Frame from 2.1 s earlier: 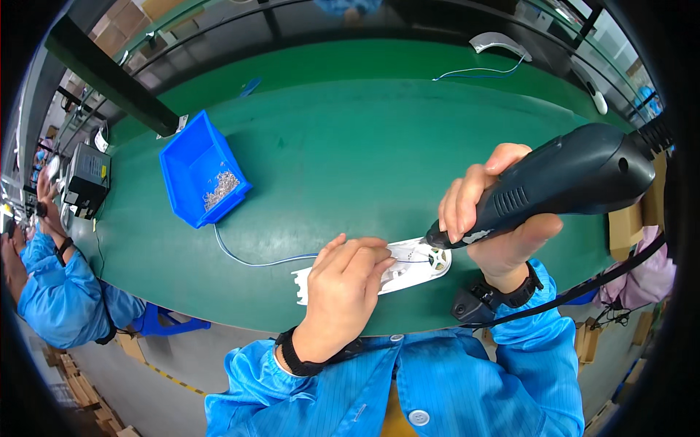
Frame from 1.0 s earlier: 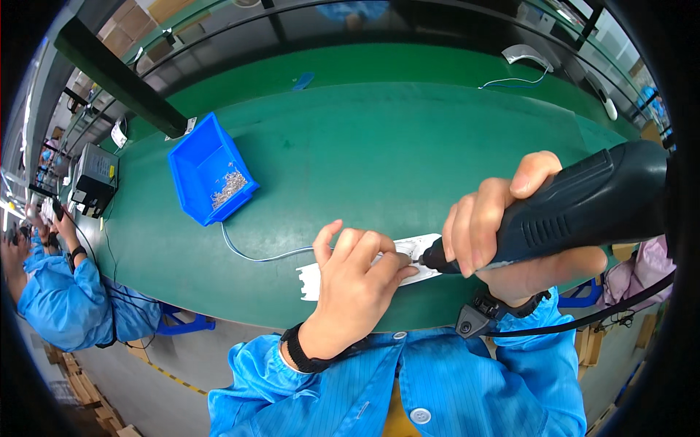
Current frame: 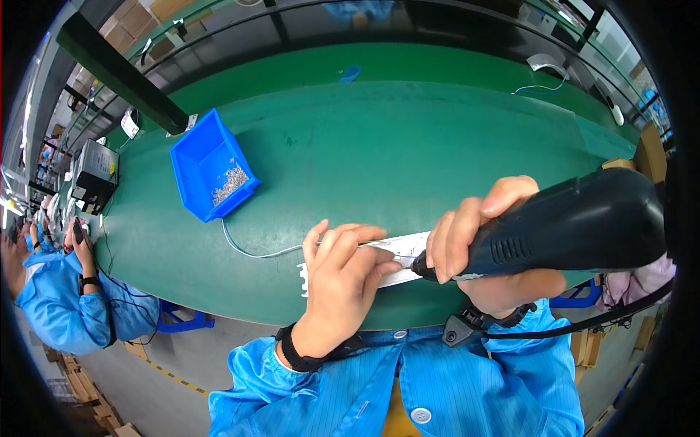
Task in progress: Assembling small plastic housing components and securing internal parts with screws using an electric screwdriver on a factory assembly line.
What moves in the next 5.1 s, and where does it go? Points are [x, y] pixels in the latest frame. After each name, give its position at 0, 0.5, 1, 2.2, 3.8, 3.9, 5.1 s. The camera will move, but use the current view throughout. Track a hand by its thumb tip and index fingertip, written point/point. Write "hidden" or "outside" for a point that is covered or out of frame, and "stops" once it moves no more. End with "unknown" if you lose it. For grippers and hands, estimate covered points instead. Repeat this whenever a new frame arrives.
black electric screwdriver: [547, 229] [535, 233] [534, 220] [558, 241] [495, 121] stops
white plastic housing with wire: [377, 262] [381, 265] [379, 262] [369, 259] [402, 47] [405, 39] [510, 55]
white plastic housing with wire: [130, 122] [130, 122] [130, 122] [130, 122] [130, 122] [130, 122] [204, 66]
left hand: [391, 263]/[385, 256] [387, 254]/[377, 251] [391, 266]/[383, 259] [410, 284]/[406, 239] [254, 175]/[247, 175] [252, 174]/[246, 175] [251, 182]/[249, 179]
right hand: [562, 305]/[481, 200] [532, 310]/[459, 205] [542, 293]/[464, 195] [577, 304]/[518, 212] [409, 70]/[407, 26] [411, 61]/[414, 22] [244, 83]/[232, 83]

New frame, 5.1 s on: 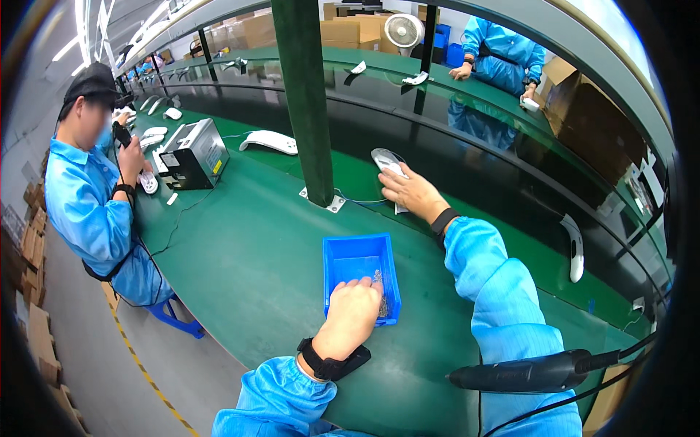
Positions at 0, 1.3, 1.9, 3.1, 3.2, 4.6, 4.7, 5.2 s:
black electric screwdriver: [520, 374] [520, 374] [585, 369] [589, 414] [584, 421] [573, 399] [574, 396] [585, 398]
white plastic housing with wire: [390, 173] [454, 401] [454, 401] [454, 401] [454, 401] [463, 403] stops
left hand: [372, 304]/[371, 300] [374, 276]/[373, 270] [362, 287]/[361, 283] [466, 416]/[471, 413] [475, 425]/[479, 421] [468, 394]/[470, 392] [468, 396]/[470, 393] [481, 415]/[489, 415]
right hand: [395, 196]/[385, 188] [571, 317]/[528, 310] [559, 391]/[570, 355] unknown

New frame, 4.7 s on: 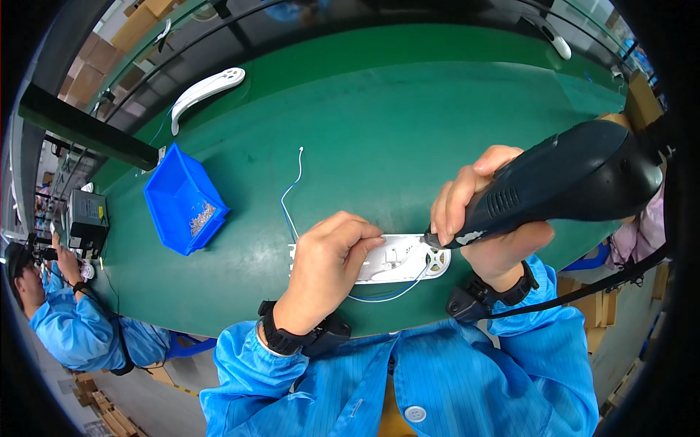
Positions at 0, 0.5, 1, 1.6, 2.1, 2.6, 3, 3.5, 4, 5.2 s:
black electric screwdriver: [547, 184] [570, 183] [571, 246] [575, 241] [556, 224] [543, 183] [537, 179] [552, 181] [533, 218] [507, 307]
left hand: [377, 245]/[375, 240] [409, 265]/[417, 262] [411, 267]/[412, 262] [401, 265]/[412, 262] [386, 252]/[395, 248] [369, 235]/[370, 230] [370, 235]/[371, 234] [381, 244]/[383, 237] [388, 267]/[383, 261] [201, 199]/[194, 196]
right hand: [561, 240]/[470, 156] [638, 212]/[554, 128] [621, 296]/[560, 192] [605, 309]/[553, 201] [576, 293]/[508, 177] [559, 237]/[474, 149] [537, 235]/[456, 160] [612, 249]/[507, 129] [565, 308]/[461, 196] [468, 369]/[425, 263]

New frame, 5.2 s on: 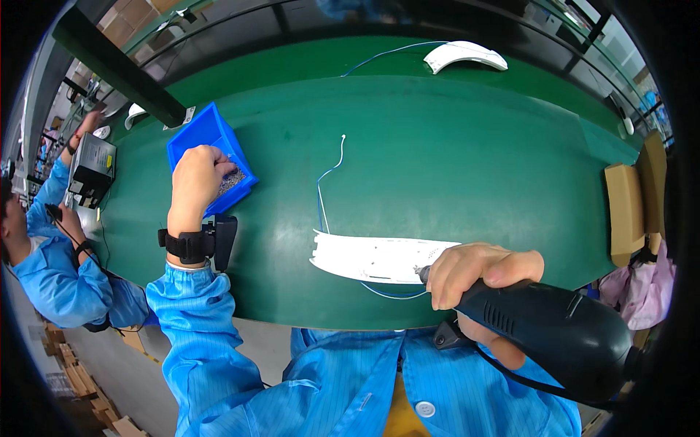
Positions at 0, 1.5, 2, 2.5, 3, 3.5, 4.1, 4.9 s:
black electric screwdriver: [536, 322] [513, 253] [497, 242] [497, 224] [242, 56] stops
white plastic housing with wire: [385, 259] [361, 243] [363, 243] [357, 229] [336, 215] [370, 19] [431, 49] [431, 49]
white plastic housing with wire: [135, 113] [135, 113] [135, 113] [135, 113] [135, 113] [135, 113] [135, 113] [216, 112]
left hand: [227, 169]/[220, 164] [370, 274]/[376, 216] [371, 271]/[379, 217] [363, 255]/[369, 204] [204, 155]/[200, 141] [220, 169]/[216, 170] [219, 173]/[214, 172] [222, 175]/[218, 173]
right hand: [505, 373]/[495, 271] [533, 318]/[498, 221] [520, 322]/[486, 227] [528, 284]/[469, 202] [374, 240]/[356, 185] [381, 49]/[387, 18] [282, 61]/[282, 38] [319, 135]/[311, 100]

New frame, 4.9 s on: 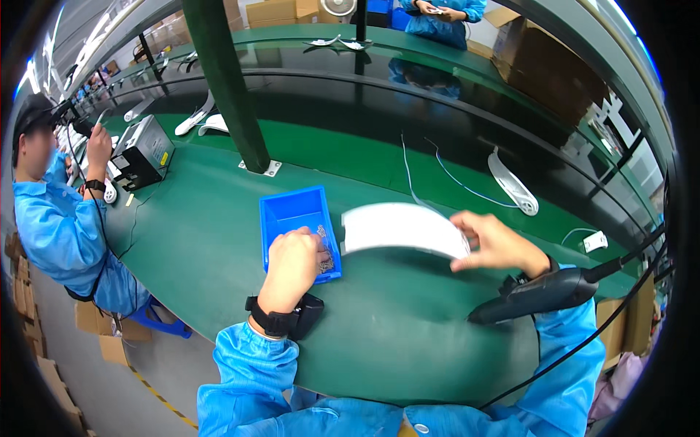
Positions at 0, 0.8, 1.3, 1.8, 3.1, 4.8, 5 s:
black electric screwdriver: [536, 296] [552, 337] [543, 303] [559, 346] [551, 313] [553, 346] [551, 354]
white plastic housing with wire: [405, 227] [433, 363] [433, 363] [433, 363] [431, 359] [413, 355] [413, 355]
left hand: [321, 258]/[319, 254] [308, 241]/[305, 237] [302, 240]/[300, 237] [439, 367]/[439, 360] [421, 353]/[415, 348] [439, 365]/[439, 359] [437, 367]/[437, 358]
right hand: [455, 269]/[451, 228] [509, 379]/[510, 332] [538, 327]/[517, 285] [579, 374]/[552, 319] [555, 343]/[521, 289] [568, 379]/[537, 329] [553, 384]/[527, 336]

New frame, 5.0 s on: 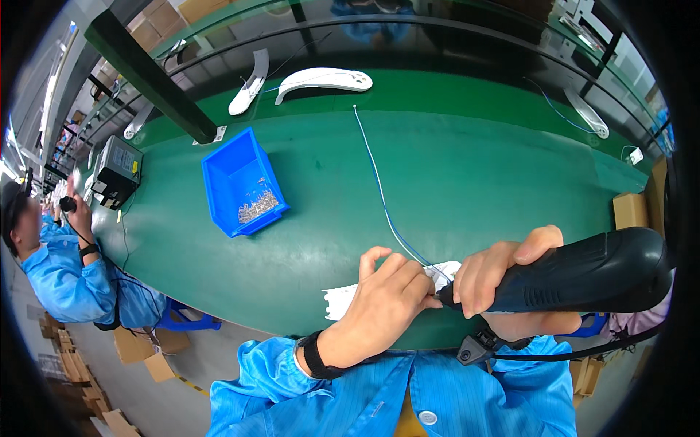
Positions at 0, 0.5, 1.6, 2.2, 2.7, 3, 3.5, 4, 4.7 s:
black electric screwdriver: [569, 275] [546, 274] [533, 276] [457, 111] [457, 111] [457, 111] [457, 111] [509, 227] [559, 224]
white plastic housing with wire: [394, 291] [400, 298] [399, 300] [385, 309] [374, 305] stops
white plastic housing with wire: [250, 85] [250, 85] [250, 85] [250, 85] [334, 59] [347, 39] [392, 239] [380, 238] [380, 238]
left hand: [430, 303]/[425, 292] [413, 332]/[400, 262] [408, 324]/[402, 281] [380, 330]/[392, 289] [323, 253]/[315, 218] [265, 207]/[254, 192] [259, 190]/[251, 191] [261, 185]/[262, 168] [415, 288]/[426, 248]
right hand: [579, 326]/[525, 247] [560, 328]/[506, 236] [536, 320]/[474, 247] [376, 122]/[374, 109] [347, 101]/[340, 85] [378, 43]/[371, 28] [460, 244]/[444, 225] [463, 295]/[446, 198] [608, 284]/[519, 192]

